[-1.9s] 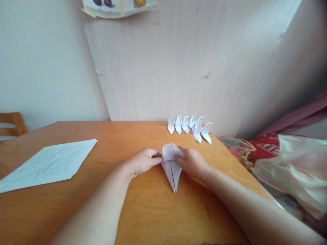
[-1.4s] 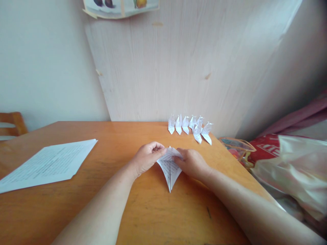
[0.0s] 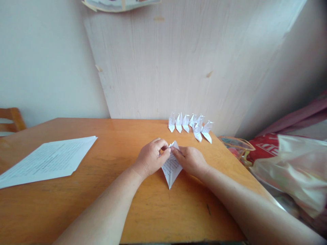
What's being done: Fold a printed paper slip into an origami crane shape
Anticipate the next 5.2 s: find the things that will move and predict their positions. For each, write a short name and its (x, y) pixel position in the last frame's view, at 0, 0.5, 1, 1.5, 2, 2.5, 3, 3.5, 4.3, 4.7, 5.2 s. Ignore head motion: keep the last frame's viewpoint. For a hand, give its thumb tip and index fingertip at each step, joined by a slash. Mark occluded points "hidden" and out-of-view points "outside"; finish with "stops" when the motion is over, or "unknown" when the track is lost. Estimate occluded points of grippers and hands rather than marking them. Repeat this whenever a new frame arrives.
left hand: (168, 149)/(166, 153) (159, 157)/(162, 157) (167, 160)/(168, 162) (165, 161)/(165, 161) (164, 162)/(165, 162) (164, 162)/(165, 162) (164, 163)/(165, 162) (163, 163)/(163, 162) (163, 163)/(162, 162) (163, 163)/(162, 157) (163, 160)/(163, 160)
right hand: (172, 148)/(177, 160) (173, 148)/(178, 160) (173, 149)/(178, 160) (172, 152)/(178, 160) (173, 150)/(176, 156) (173, 148)/(174, 149) (179, 142)/(177, 145) (188, 162)/(186, 164) (183, 160)/(183, 162) (180, 160)/(180, 159) (179, 163)/(181, 163)

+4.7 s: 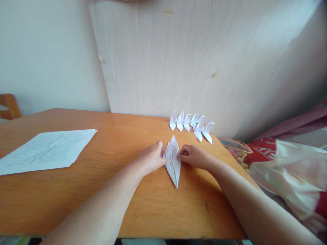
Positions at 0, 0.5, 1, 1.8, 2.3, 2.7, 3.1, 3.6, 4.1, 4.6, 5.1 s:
left hand: (163, 160)/(163, 154) (163, 157)/(163, 157) (170, 164)/(167, 158) (169, 164)/(168, 157) (169, 164)/(168, 158) (169, 165)/(170, 159) (169, 165)/(171, 159) (163, 160)/(170, 158) (163, 160)/(171, 158) (163, 159)/(171, 157) (160, 155)/(163, 157)
right hand: (180, 158)/(181, 157) (179, 161)/(181, 161) (177, 162)/(181, 163) (187, 142)/(187, 146) (180, 140)/(182, 143) (184, 148)/(182, 142) (188, 151)/(185, 148) (189, 155)/(186, 155) (190, 156)/(187, 158) (184, 155)/(179, 156) (181, 165)/(181, 169)

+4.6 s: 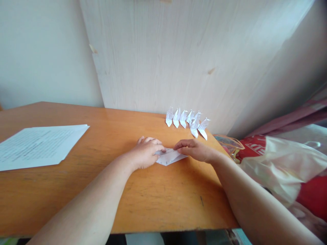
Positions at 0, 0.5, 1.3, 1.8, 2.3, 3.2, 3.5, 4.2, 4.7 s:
folded printed paper slip: (169, 157) (167, 160) (164, 162) stops
left hand: (159, 155)/(167, 153) (156, 151)/(159, 153) (166, 160)/(163, 156) (166, 163)/(162, 155) (168, 166)/(162, 155) (167, 170)/(163, 157) (168, 174)/(163, 157) (170, 178)/(164, 157) (171, 182)/(164, 157)
right hand: (180, 151)/(175, 152) (177, 161)/(177, 165) (174, 170)/(172, 169) (173, 172)/(173, 169) (173, 172)/(173, 169) (172, 174)/(173, 170) (171, 177)/(174, 171) (172, 178)/(173, 171) (171, 181)/(172, 172)

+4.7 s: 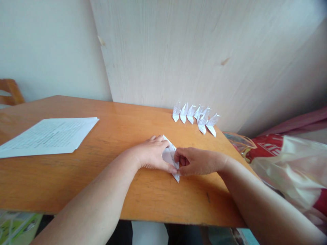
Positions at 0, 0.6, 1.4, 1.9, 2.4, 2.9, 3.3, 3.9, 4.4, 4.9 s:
left hand: (177, 176)/(170, 151) (179, 181)/(171, 151) (177, 171)/(170, 152) (177, 177)/(171, 150) (174, 176)/(172, 148) (172, 174)/(173, 142) (167, 158)/(171, 146) (167, 152)/(167, 151) (172, 158)/(169, 152) (172, 165)/(170, 151)
right hand: (177, 175)/(178, 166) (178, 177)/(177, 167) (179, 178)/(179, 167) (180, 177)/(179, 167) (180, 152)/(177, 151) (176, 154)/(171, 154) (172, 161)/(164, 165) (172, 162)/(161, 160) (177, 152)/(172, 151) (176, 152)/(173, 150)

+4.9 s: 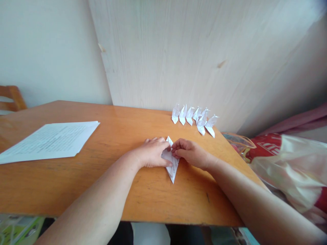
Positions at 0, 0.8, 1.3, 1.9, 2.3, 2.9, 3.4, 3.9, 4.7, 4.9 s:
left hand: (172, 166)/(169, 152) (171, 165)/(178, 136) (172, 165)/(175, 131) (168, 162)/(166, 131) (164, 157)/(165, 138) (147, 166)/(151, 165) (148, 172)/(153, 173) (147, 172)/(151, 174) (147, 172)/(151, 176) (148, 174)/(153, 173)
right hand: (176, 154)/(173, 152) (176, 154)/(172, 155) (179, 153)/(169, 150) (171, 155)/(170, 155) (172, 164)/(168, 162) (169, 170)/(162, 171) (169, 176)/(159, 180) unknown

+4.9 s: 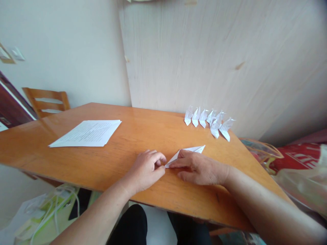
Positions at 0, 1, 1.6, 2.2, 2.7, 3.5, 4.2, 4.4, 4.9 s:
folded printed paper slip: (182, 154) (184, 158) (180, 159) (180, 158) (182, 159) (186, 156) stops
left hand: (161, 167)/(165, 167) (163, 166)/(168, 168) (161, 167)/(167, 168) (162, 166)/(166, 169) (162, 164)/(168, 162) (213, 180)/(191, 154) (211, 191)/(188, 155) (204, 195)/(184, 157) (184, 202)/(175, 164)
right hand: (183, 176)/(171, 173) (186, 153)/(185, 153) (180, 155)/(185, 154) (179, 157)/(185, 155) (186, 152)/(186, 155) (189, 147)/(188, 151) (189, 149)/(189, 152) stops

